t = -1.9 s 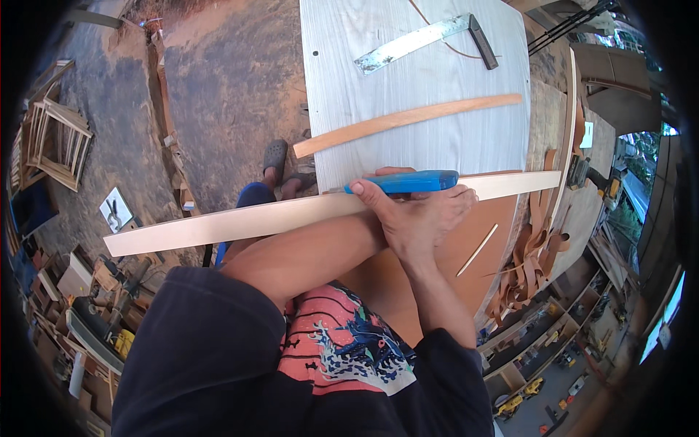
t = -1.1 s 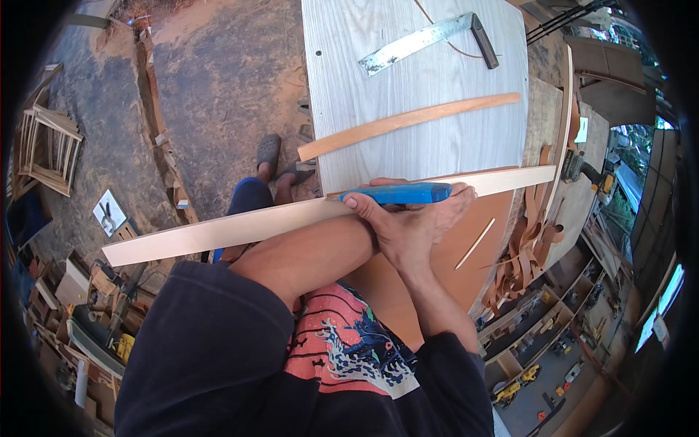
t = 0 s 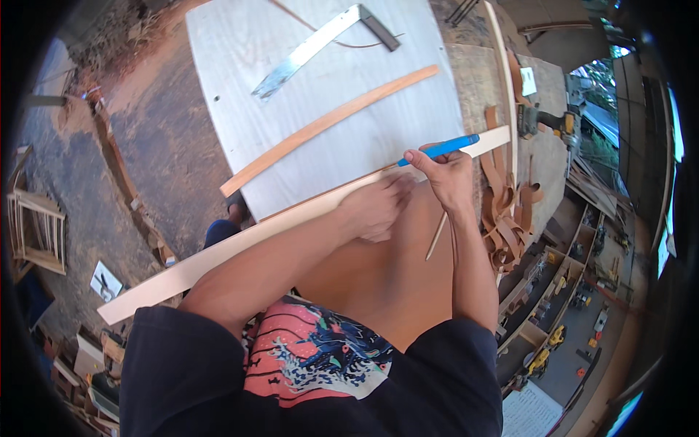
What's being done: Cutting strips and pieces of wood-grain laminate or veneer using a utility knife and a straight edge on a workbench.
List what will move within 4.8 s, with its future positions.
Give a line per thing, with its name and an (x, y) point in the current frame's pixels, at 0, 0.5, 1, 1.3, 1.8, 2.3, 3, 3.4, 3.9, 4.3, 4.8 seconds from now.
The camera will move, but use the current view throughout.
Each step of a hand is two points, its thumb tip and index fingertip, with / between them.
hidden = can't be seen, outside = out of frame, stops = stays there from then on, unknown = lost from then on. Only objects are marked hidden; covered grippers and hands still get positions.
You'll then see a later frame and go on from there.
blue utility knife: (442, 149) (496, 130) (463, 139) (328, 191) (318, 199) (392, 166) (503, 124) (524, 206) (438, 302) (428, 307) (411, 347)
long pale wooden straight edge: (328, 203) (364, 182) (311, 203) (277, 225) (283, 231) (311, 213) (369, 175) (365, 175) (346, 187) stops
left hand: (388, 225)/(403, 191) (387, 223)/(408, 185) (386, 220)/(408, 184) (387, 220)/(408, 179) (383, 219)/(401, 176) (376, 234)/(389, 192) (384, 228)/(399, 190) (389, 215)/(405, 187) (349, 181)/(345, 169) (350, 170)/(342, 160) (318, 174)/(327, 166)
right hand: (409, 154)/(421, 157) (471, 129)/(476, 134) (433, 135)/(438, 135) (292, 204)/(314, 192) (269, 217)/(295, 203) (354, 175)/(371, 173) (480, 125)/(487, 128) (520, 191)/(517, 189) (444, 294)/(435, 291) (433, 299)/(424, 296) (420, 338)/(412, 335)

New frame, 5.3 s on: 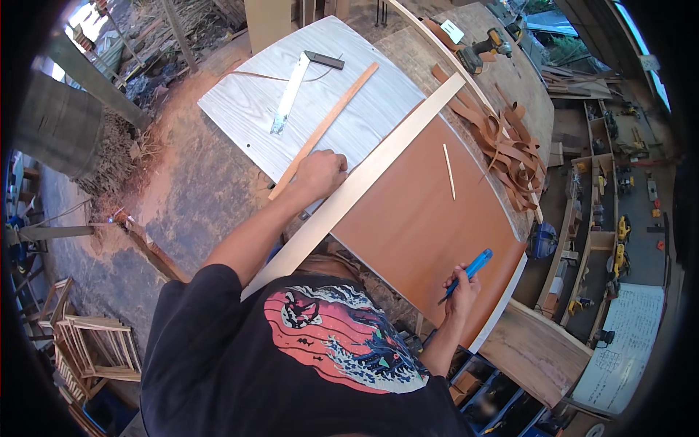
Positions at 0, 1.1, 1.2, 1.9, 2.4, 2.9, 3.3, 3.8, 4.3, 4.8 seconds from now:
blue utility knife: (467, 273) (465, 270) (463, 267) (469, 280) (436, 242) (368, 181) (363, 184) (367, 180) stops
long pale wooden straight edge: (353, 190) (353, 190) (353, 190) (353, 190) (353, 190) (372, 165) (368, 168) (349, 196) (350, 197) (351, 186)
thin brown veneer offcut strip: (344, 178) (352, 166) (351, 165) (353, 150) (366, 147) (355, 139) (308, 121) (268, 179) (259, 166) hidden
left hand: (343, 176)/(341, 170) (352, 169)/(340, 157) (352, 167)/(341, 156) (346, 152)/(347, 144) (360, 148)/(357, 143) (355, 136)/(350, 135) (306, 122)/(301, 124) (262, 179)/(262, 185) (219, 196)/(224, 200) (303, 234)/(286, 196)
right hand: (458, 267)/(461, 265) (453, 264)/(455, 265) (450, 262)/(453, 263) (453, 277)/(455, 280) (421, 247)/(427, 245) (373, 201)/(375, 173) (372, 201)/(375, 173) (377, 198)/(378, 174) stops

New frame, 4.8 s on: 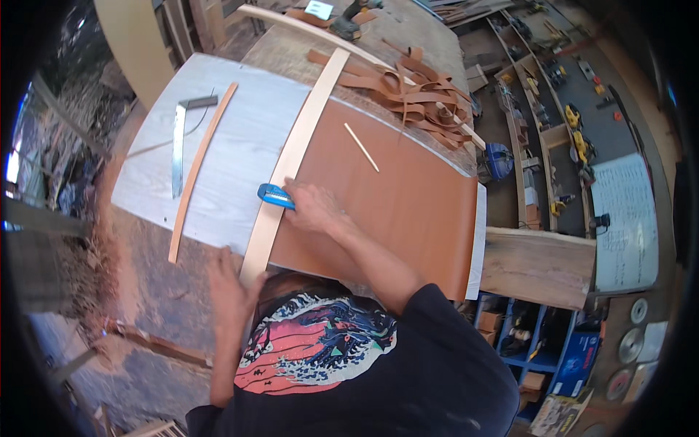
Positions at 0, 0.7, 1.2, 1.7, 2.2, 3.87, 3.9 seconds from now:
blue utility knife: (278, 197) (418, 227) (472, 268) (477, 242) (462, 237) (228, 161) (228, 161)
long pale wooden straight edge: (272, 210) (225, 148) (217, 160) stops
large brown veneer sheet: (377, 202) (377, 202) (372, 204) (375, 209) (371, 206) (360, 208) (361, 210)
pale wooden pencil: (362, 146) (362, 146) (362, 146) (362, 146) (340, 149) (232, 200) (232, 200)
left hand: (248, 277)/(216, 251) (209, 261)/(189, 240) (269, 250)/(253, 224) (263, 245)/(258, 224) (348, 168)/(351, 160) (258, 246)/(246, 227) (256, 244)/(243, 224)
right hand: (295, 209)/(290, 186) (405, 236)/(416, 226) (462, 274)/(476, 266) (470, 246)/(477, 244) (454, 244)/(462, 235) (434, 243)/(447, 234) (449, 251)/(461, 245)

